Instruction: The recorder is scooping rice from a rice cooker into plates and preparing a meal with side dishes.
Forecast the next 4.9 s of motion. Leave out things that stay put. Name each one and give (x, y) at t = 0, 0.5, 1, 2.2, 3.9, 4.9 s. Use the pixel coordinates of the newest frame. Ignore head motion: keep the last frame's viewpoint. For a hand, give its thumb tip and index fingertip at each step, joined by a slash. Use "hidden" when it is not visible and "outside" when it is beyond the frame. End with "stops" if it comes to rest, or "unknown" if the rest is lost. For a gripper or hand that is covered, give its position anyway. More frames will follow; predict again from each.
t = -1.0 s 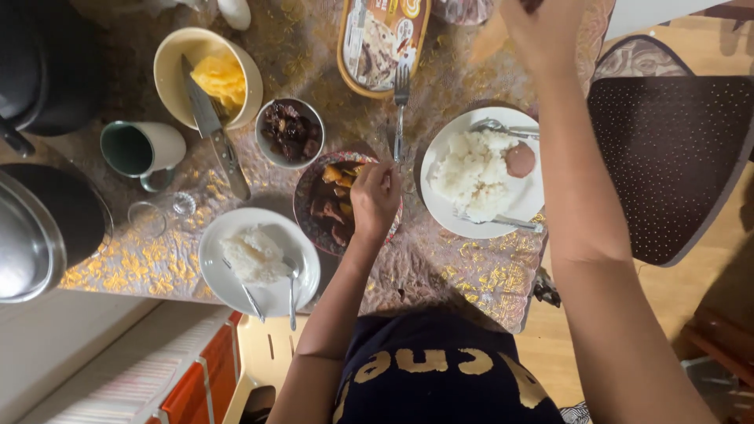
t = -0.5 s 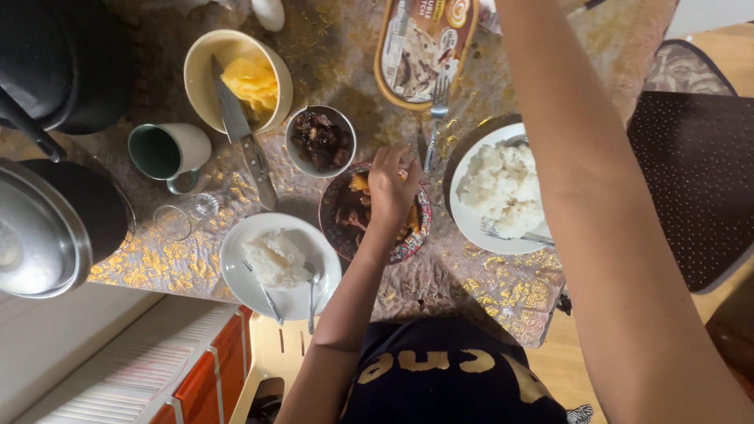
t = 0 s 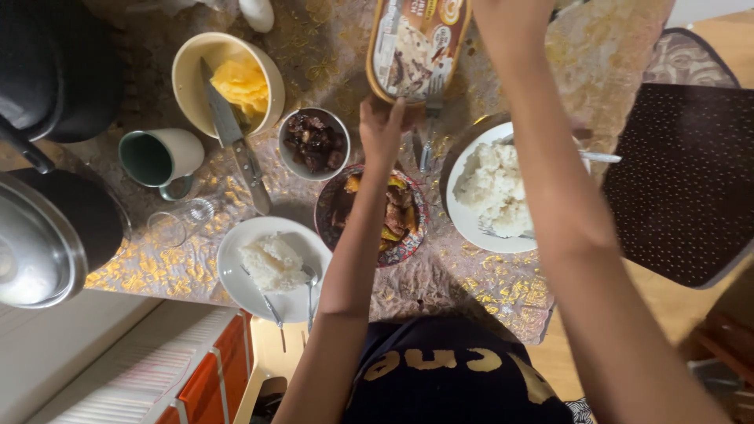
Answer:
oval ice cream tub: (417, 45) (402, 23) (402, 23) hidden (394, 30) hidden
metal fork: (429, 132) (417, 120) (466, 66) (420, 261) hidden hidden
left hand: (401, 101)/(381, 91) (376, 52)/(369, 49) (392, 31)/(373, 28) (420, 260)/(429, 257) (343, 16)/(333, 15) (383, 337)/(381, 325)

